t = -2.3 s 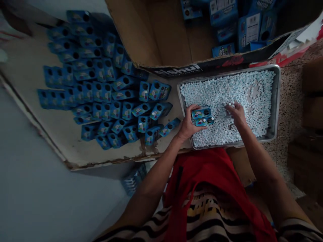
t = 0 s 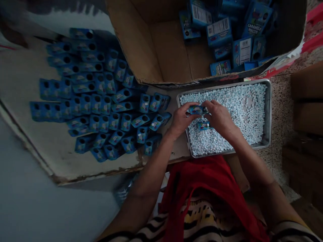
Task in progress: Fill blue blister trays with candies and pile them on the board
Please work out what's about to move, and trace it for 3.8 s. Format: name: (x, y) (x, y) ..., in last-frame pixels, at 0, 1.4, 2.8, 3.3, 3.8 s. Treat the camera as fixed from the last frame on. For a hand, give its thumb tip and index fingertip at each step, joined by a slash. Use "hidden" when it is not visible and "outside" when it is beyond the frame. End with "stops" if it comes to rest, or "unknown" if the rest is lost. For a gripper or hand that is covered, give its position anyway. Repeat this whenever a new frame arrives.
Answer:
blue candy box: (197, 110) (192, 105) (163, 112) (46, 122) (58, 129)
blue candy box: (203, 125) (209, 123) (109, 143) (86, 145) (69, 146)
left hand: (202, 113)/(198, 105) (212, 127)/(210, 119) (87, 158)/(71, 155) unknown
right hand: (206, 111)/(201, 109) (227, 128)/(223, 127) (146, 125)/(143, 116) (11, 131)/(10, 131) (149, 34)/(156, 35)

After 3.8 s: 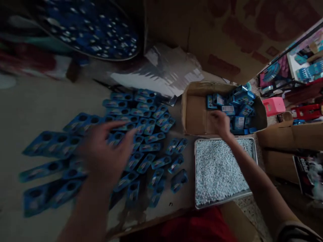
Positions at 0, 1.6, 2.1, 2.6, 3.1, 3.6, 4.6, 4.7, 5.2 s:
blue candy box: hidden (254, 156) (233, 158) (216, 159) (231, 162) (226, 163) (215, 160) (214, 160) (224, 151)
blue candy box: hidden (246, 159) (228, 163) (214, 166) (229, 168) (223, 171) (216, 165) (215, 165) (225, 157)
right hand: (207, 116)/(206, 115) (240, 166)/(248, 155) (226, 157)/(224, 152) (239, 167)/(236, 161) (237, 165)/(232, 159) (250, 165)/(241, 164) (245, 171)/(242, 165) (244, 170)/(243, 165) (234, 154)/(232, 149)

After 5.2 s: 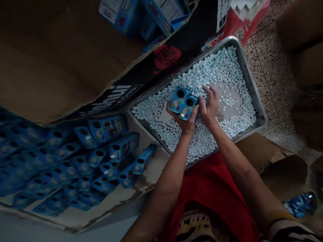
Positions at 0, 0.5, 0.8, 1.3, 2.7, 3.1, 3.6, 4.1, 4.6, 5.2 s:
blue candy box: (178, 100) (175, 120) (194, 130) (202, 135) (155, 131) (149, 119) stops
blue candy box: (188, 108) (178, 126) (193, 135) (200, 138) (170, 135) (165, 129) (172, 139) (173, 136) (170, 136) (172, 142)
left hand: (199, 106)/(175, 98) (192, 131)/(164, 116) (204, 142)/(183, 123) (209, 143)/(191, 126) (181, 139)/(159, 122) (174, 132)/(148, 120) (169, 143)/(163, 138) (169, 143)/(165, 136) (172, 142)/(164, 137) (171, 146)/(165, 141)
right hand: (201, 96)/(202, 87) (230, 104)/(218, 106) (244, 121)/(228, 119) (235, 109)/(232, 111) (195, 121)/(196, 106) (192, 115)/(193, 108) (193, 108)/(191, 116) (171, 116)/(176, 127) (188, 106)/(189, 113) (186, 103)/(189, 117)

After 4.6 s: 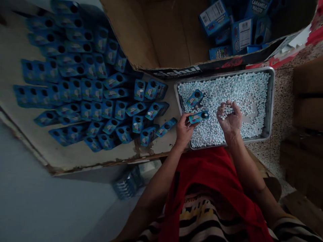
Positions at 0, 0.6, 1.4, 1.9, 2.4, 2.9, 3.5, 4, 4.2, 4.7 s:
blue candy box: (195, 98) (195, 98) (198, 100) (207, 105) (197, 100) (204, 96) (116, 167) (107, 141) stops
blue candy box: (199, 117) (197, 122) (198, 123) (198, 123) (198, 123) (201, 127) (154, 150) (149, 141) stops
blue candy box: hidden hidden hidden hidden hidden hidden hidden hidden (245, 34) (217, 18)
left hand: (199, 122)/(193, 116) (196, 125)/(193, 119) (196, 106)/(198, 96) (203, 110)/(209, 101) (193, 104)/(198, 96) (203, 103)/(204, 94) (120, 164)/(110, 164) (80, 136)/(73, 137) (194, 14)/outside (185, 28)/outside
right hand: (232, 99)/(229, 104) (226, 98)/(222, 108) (220, 98)/(221, 101) (231, 88)/(223, 98) (217, 111)/(217, 103) (195, 128)/(196, 124) (155, 152)/(152, 150) (182, 87)/(185, 86) (239, 37)/(252, 13) (217, 29)/(225, 13)

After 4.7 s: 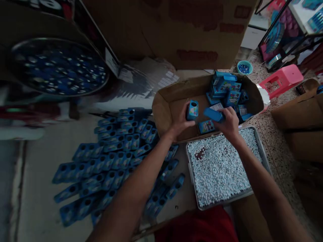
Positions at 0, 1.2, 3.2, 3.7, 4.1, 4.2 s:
blue candy box: (193, 110) (208, 171) (221, 154) (215, 163) (214, 167) (214, 168)
blue candy box: (213, 114) (218, 173) (229, 162) (216, 171) (216, 175) (215, 176)
left hand: (197, 122)/(195, 104) (213, 178)/(215, 166) (228, 162)/(218, 154) (215, 174)/(212, 161) (219, 177)/(214, 163) (219, 178)/(214, 163)
right hand: (214, 118)/(217, 112) (225, 184)/(225, 183) unknown

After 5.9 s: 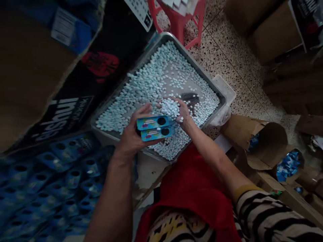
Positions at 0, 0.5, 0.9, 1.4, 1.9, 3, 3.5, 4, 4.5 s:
blue candy box: (153, 123) (153, 124) (154, 124) (135, 127) (132, 132) (138, 136) (126, 134) (126, 128) (109, 133)
blue candy box: (156, 134) (159, 129) (161, 127) (148, 130) (148, 135) (164, 136) stops
right hand: (173, 94)/(170, 101) (167, 108)/(164, 110) (155, 109)/(137, 115) (170, 130)/(159, 118) (117, 98)/(126, 104) (138, 96)/(148, 106) (77, 105)/(108, 119) (74, 117)/(109, 128) (138, 105)/(140, 91)

